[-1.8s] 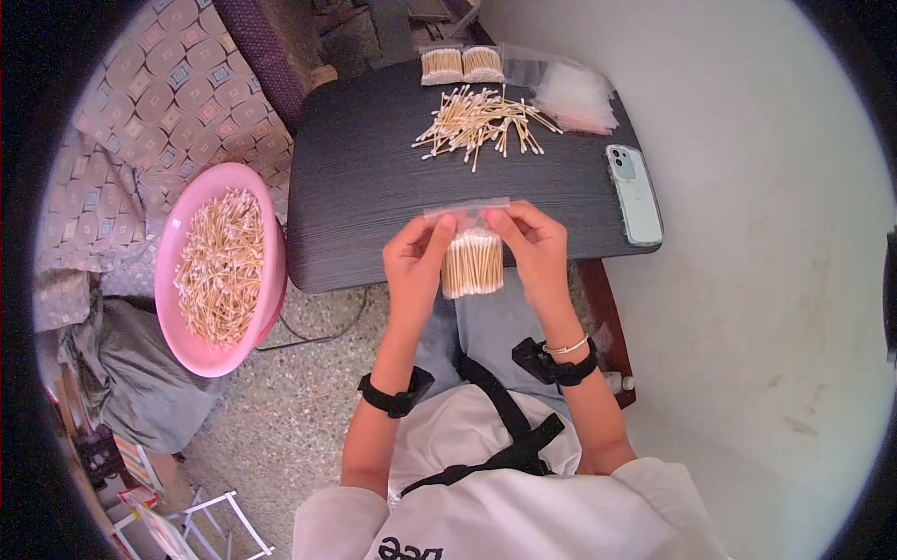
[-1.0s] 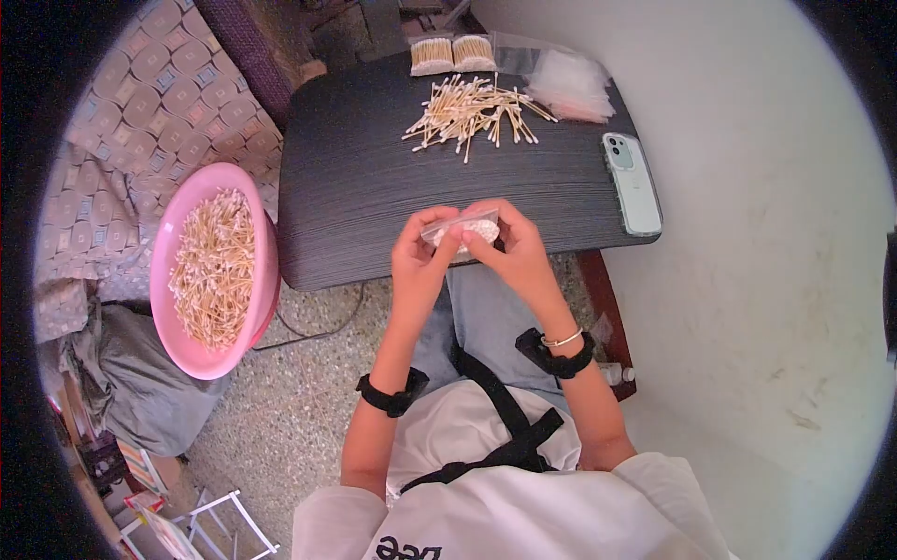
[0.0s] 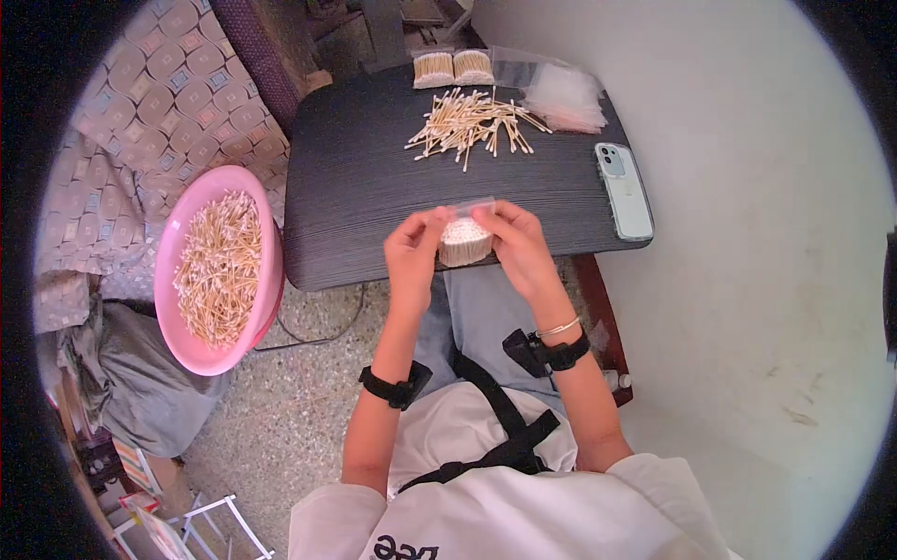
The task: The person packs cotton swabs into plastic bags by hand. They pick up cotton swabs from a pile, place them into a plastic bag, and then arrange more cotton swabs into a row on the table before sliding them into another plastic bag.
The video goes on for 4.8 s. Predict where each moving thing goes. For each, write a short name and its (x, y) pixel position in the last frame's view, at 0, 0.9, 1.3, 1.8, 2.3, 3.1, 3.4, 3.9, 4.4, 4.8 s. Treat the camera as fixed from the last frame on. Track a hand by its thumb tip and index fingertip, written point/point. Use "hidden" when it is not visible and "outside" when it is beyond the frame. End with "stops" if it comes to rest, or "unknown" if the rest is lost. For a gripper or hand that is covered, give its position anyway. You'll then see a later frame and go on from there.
right hand: (479, 210)/(468, 209) (503, 209)/(501, 204) (495, 207)/(492, 201) (475, 213)/(477, 208) (487, 209)/(485, 205) (475, 219)/(478, 210) (473, 220)/(478, 213) (470, 221)/(473, 214) (468, 222)/(469, 216) (462, 224)/(465, 216)

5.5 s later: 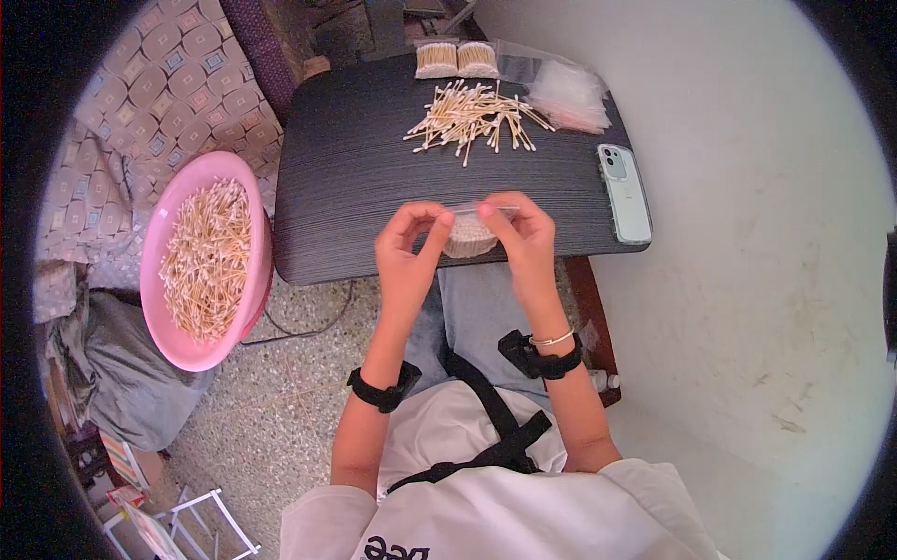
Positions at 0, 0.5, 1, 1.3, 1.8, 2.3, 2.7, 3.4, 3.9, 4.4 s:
clear zip bag filled with cotton swabs: (471, 232) (471, 231) (472, 231) (467, 231) (525, 204) (534, 164) (491, 105) (463, 46) (457, 53) (447, 49)
left hand: (448, 217)/(443, 213) (447, 219)/(443, 213) (443, 220)/(438, 213) (435, 215)/(436, 210) (370, 203)/(364, 192) (350, 213)/(346, 203) (349, 214)/(344, 203) (346, 210)/(344, 200) stops
right hand: (480, 212)/(481, 205) (491, 208)/(490, 205) (504, 201)/(503, 200) (488, 211)/(491, 197) (526, 193)/(524, 178) (516, 137)/(524, 130) (478, 72)/(476, 77) (449, 33)/(467, 32) (451, 41)/(458, 38) (433, 71)/(431, 29)

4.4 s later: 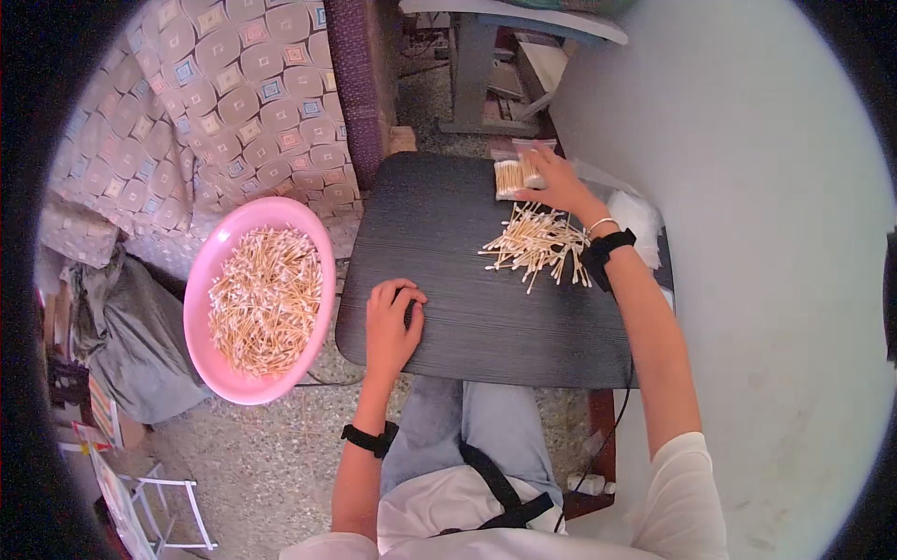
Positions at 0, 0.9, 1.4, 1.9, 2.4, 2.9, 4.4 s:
left hand: (417, 307)/(419, 301) (413, 306)/(415, 301) (413, 310)/(415, 306) (410, 311)/(414, 307) (417, 301)/(420, 297) (418, 302)/(420, 297) (478, 259)/(474, 229)
right hand: (516, 187)/(522, 142) (581, 554)/(561, 536) (584, 553)/(573, 534) (618, 543)/(619, 520) (545, 200)/(550, 146) (510, 199)/(497, 147) (540, 197)/(532, 146)

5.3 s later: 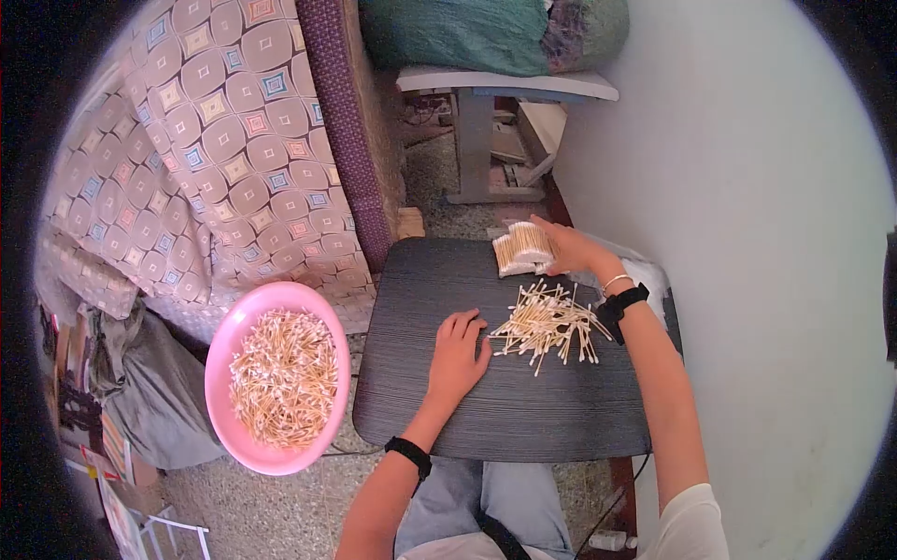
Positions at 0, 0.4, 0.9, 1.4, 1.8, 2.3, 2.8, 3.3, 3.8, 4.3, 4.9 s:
clear zip bag filled with cotton swabs: (528, 242) (520, 246) (523, 248) (520, 248) (522, 251) (531, 249) (548, 251) stops
empty clear zip bag: hidden hidden hidden hidden hidden hidden hidden (626, 299) (572, 381) (492, 410) (494, 408)
left hand: (485, 341)/(482, 325) (485, 342)/(482, 324) (485, 341)/(481, 324) (485, 340)/(481, 324) (485, 341)/(482, 324) (484, 341)/(481, 324) (484, 340)/(482, 325) (484, 339)/(482, 325) (471, 357)/(472, 344) (460, 388)/(461, 361) (458, 386)/(458, 363)
right hand: (548, 277)/(530, 213) (534, 282)/(505, 221) (527, 279)/(517, 226) (523, 280)/(512, 220) (515, 277)/(497, 235) (519, 273)/(509, 231) (641, 313)/(638, 292) (630, 311)/(631, 308) (592, 392)/(600, 390) (512, 444)/(523, 436) (517, 440)/(522, 435)

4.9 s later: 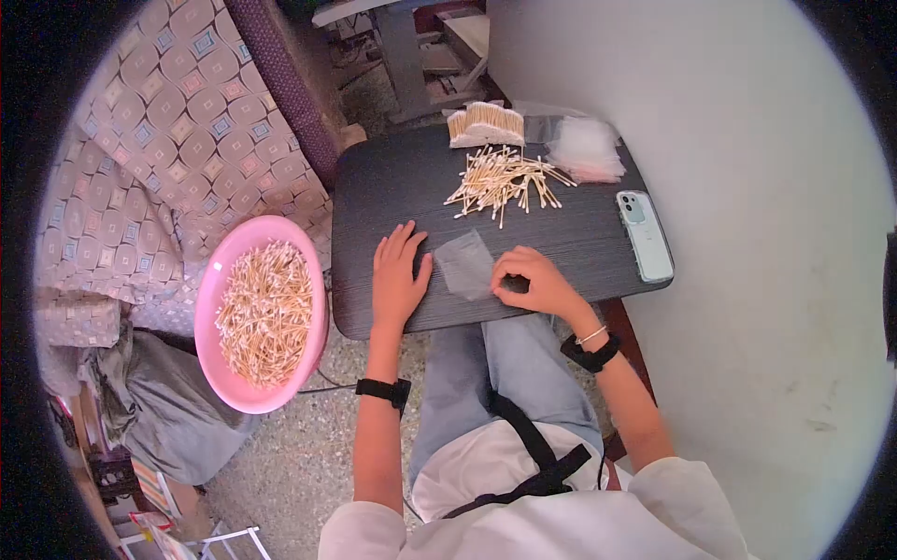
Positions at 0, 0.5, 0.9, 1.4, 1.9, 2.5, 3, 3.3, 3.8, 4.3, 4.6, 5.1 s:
empty clear zip bag: (465, 265) (457, 264) (450, 249) (451, 244) (455, 257) (449, 262) (453, 282) (463, 271) (432, 259) (395, 253) stops
left hand: (426, 256)/(421, 234) (467, 290)/(447, 269) (456, 282)/(455, 270) (450, 281)/(424, 272) (462, 285)/(455, 273) (462, 284)/(444, 286) (423, 275)/(409, 265) (426, 269)/(417, 269) (385, 258)/(384, 261) (359, 247)/(353, 236) (369, 243)/(360, 233) (366, 242)/(358, 235)
right hand: (498, 294)/(501, 286) (485, 279)/(494, 272) (474, 281)/(480, 274) (475, 280)/(480, 271) (480, 283)/(487, 276) (486, 281)/(487, 275) (485, 277)/(488, 274) (495, 269)/(497, 267) (491, 265)/(489, 256) (509, 264)/(498, 244) (518, 227)/(500, 180) (508, 204)/(487, 176)

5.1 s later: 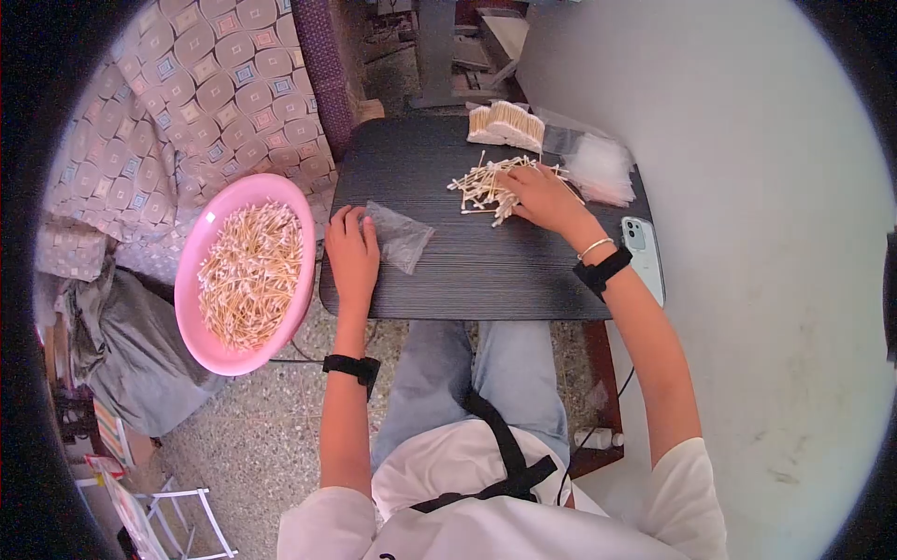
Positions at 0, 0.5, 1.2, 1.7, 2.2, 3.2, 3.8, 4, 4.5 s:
small bunch of cotton swabs: (507, 188) (502, 185) (511, 150) (508, 212) (510, 262) (522, 268) stops
left hand: (366, 219)/(360, 211) (370, 224)/(364, 215) (368, 224)/(362, 217) (380, 227)/(372, 215) (513, 273)/(507, 237) (510, 272)/(515, 253) stops
right hand: (515, 208)/(499, 176) (513, 194)/(505, 183) (521, 165)/(518, 154) (526, 221)/(530, 211) (518, 274)/(516, 252) (543, 276)/(549, 244) (570, 284)/(570, 271) (572, 289)/(573, 273) (578, 314)/(573, 296)

